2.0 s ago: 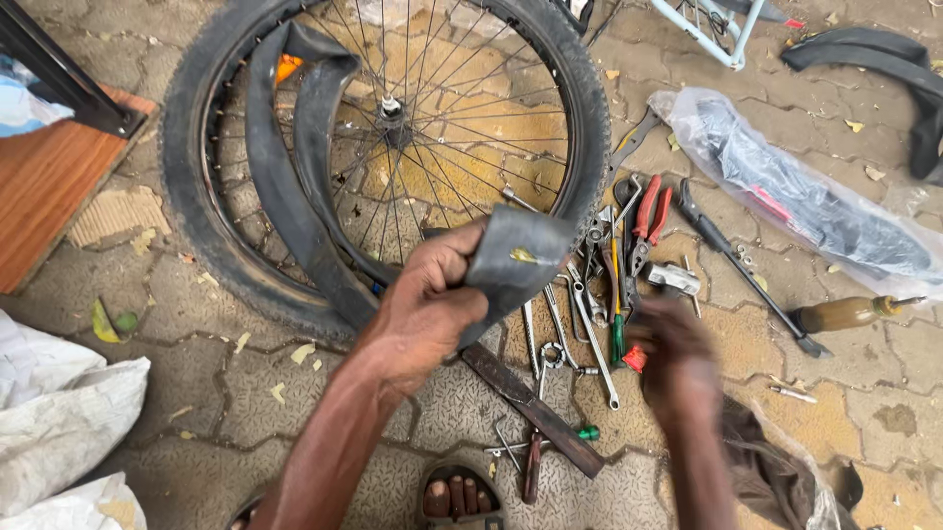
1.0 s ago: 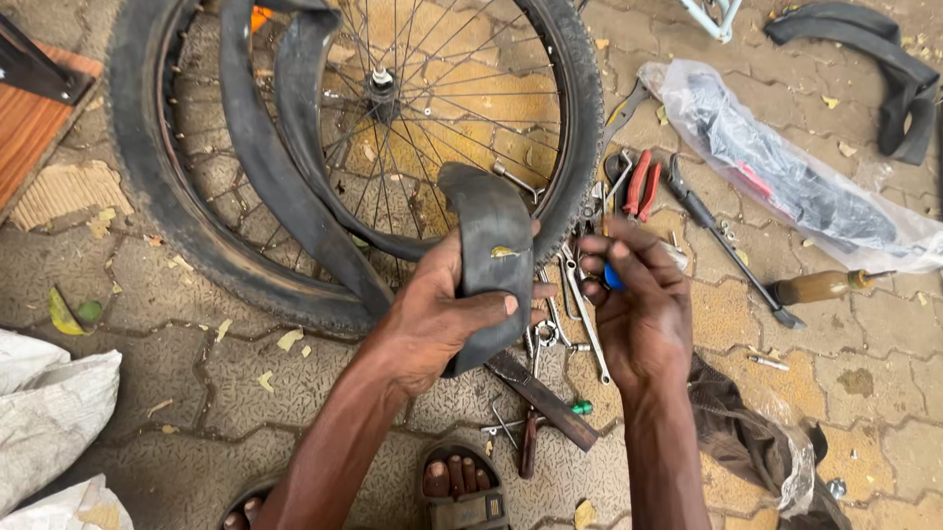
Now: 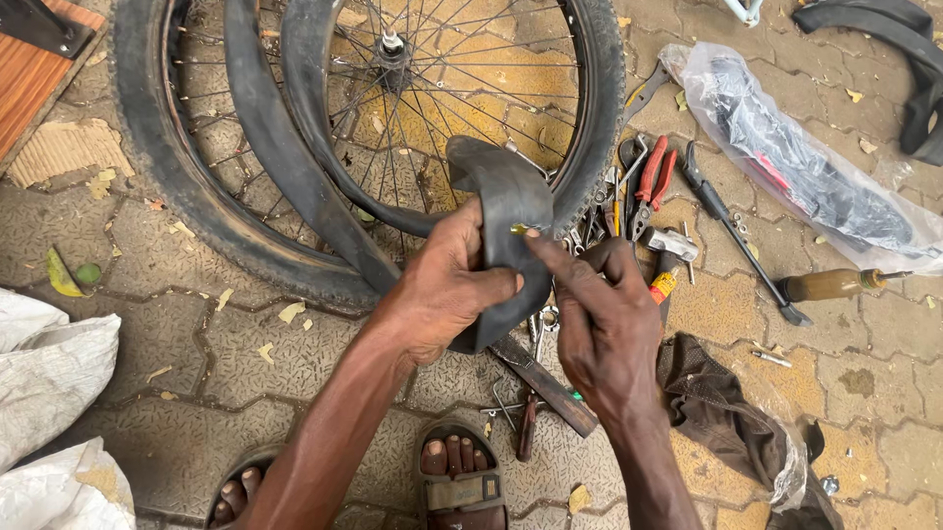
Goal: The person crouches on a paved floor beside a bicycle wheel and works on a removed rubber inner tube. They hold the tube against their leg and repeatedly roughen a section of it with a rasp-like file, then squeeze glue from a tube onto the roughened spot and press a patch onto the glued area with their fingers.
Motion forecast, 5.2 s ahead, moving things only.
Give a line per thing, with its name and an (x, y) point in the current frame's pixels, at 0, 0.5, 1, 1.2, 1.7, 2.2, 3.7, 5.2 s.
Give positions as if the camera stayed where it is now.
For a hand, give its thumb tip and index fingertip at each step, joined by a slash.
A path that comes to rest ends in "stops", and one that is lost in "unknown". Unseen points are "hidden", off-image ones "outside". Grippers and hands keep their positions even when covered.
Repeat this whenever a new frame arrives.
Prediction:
black rubber inner tube: (513, 236) (506, 225) (509, 224) (506, 227) (503, 220) (501, 222) (498, 218) (488, 196)
left hand: (517, 286)/(532, 215) (506, 287)/(527, 204) (509, 289)/(529, 214) (511, 289)/(530, 213) (505, 282)/(521, 203) (506, 285)/(523, 204) (497, 283)/(516, 197) (534, 270)/(518, 183)
right hand: (560, 275)/(539, 237) (553, 276)/(519, 233) (562, 279)/(516, 236) (559, 267)/(525, 223) (551, 274)/(505, 240) (555, 264)/(512, 225) (534, 265)/(495, 237) (594, 276)/(594, 239)

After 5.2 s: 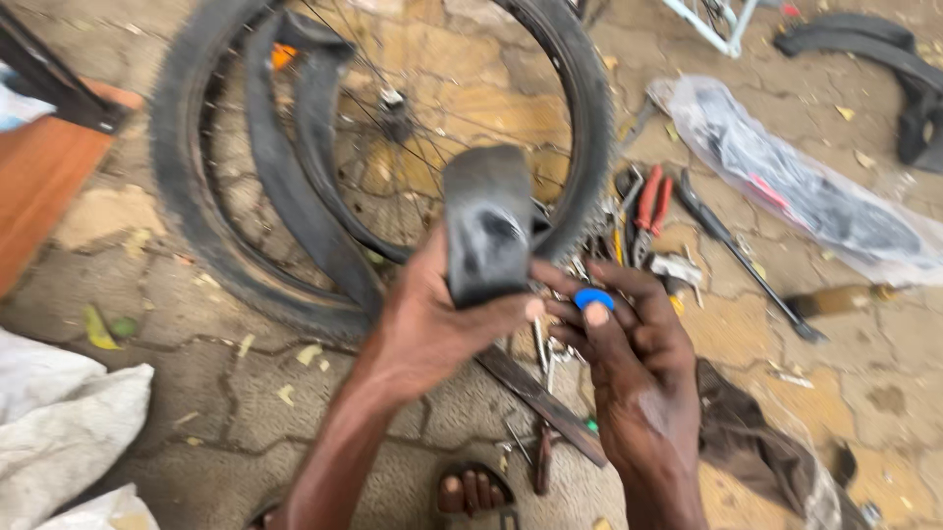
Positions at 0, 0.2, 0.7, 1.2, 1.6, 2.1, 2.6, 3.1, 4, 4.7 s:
black rubber inner tube: (488, 236) (490, 239) (485, 241) (480, 242) (500, 251) (497, 249) (485, 246) (482, 246) (491, 247) (514, 260)
small round tube patch: (594, 300) (583, 301) (551, 301) (538, 304) (547, 314) (546, 314) (548, 305) (550, 292) (653, 268) (647, 277)
blue patch backing film: (594, 299) (583, 301) (551, 301) (537, 304) (547, 314) (546, 314) (537, 306) (543, 297) (551, 250) hidden
left hand: (535, 302)/(515, 221) (535, 305)/(520, 231) (536, 309)/(515, 235) (529, 305)/(509, 240) (531, 314)/(522, 242) (531, 319)/(518, 241) (530, 306)/(508, 242) (533, 304)/(506, 234) (532, 317)/(520, 228) (568, 415)/(548, 223)
right hand: (594, 304)/(592, 269) (588, 309)/(579, 291) (574, 315)/(573, 293) (563, 307)/(589, 268) (568, 308)/(600, 267) (585, 321)/(616, 267) (565, 313)/(590, 279) (564, 303)/(585, 269) (668, 283)/(678, 257) (672, 297)/(676, 272)

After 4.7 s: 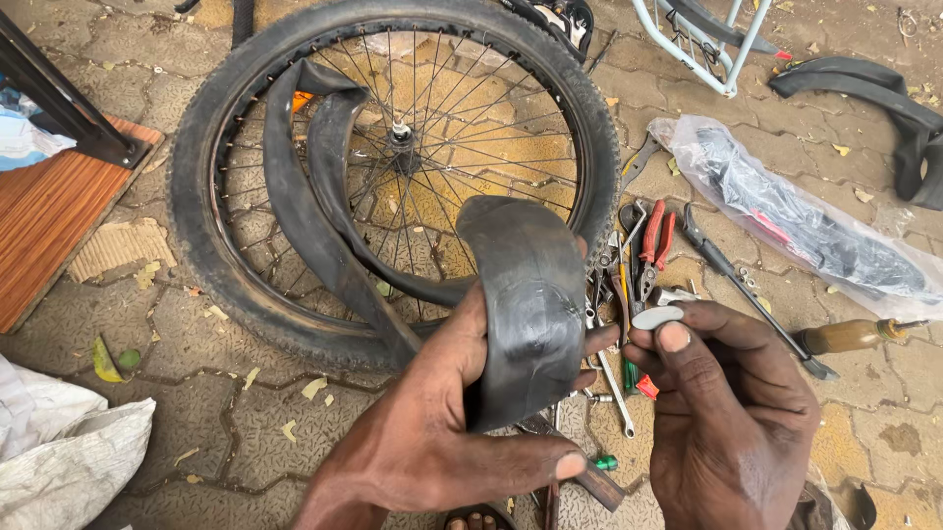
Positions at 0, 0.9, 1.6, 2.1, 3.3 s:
black rubber inner tube: (528, 302) (523, 300) (517, 292) (509, 287) (541, 279)
small round tube patch: (657, 317) (565, 297) (547, 290) (530, 293) (534, 298)
left hand: (586, 464)/(560, 263) (562, 424)/(556, 272) (545, 400)/(549, 266) (536, 395)/(541, 269) (519, 364)/(557, 280)
right hand: (683, 337)/(686, 312) (587, 319)/(608, 310) (566, 315)/(583, 300) (549, 330)/(553, 303) (536, 310)/(543, 278)

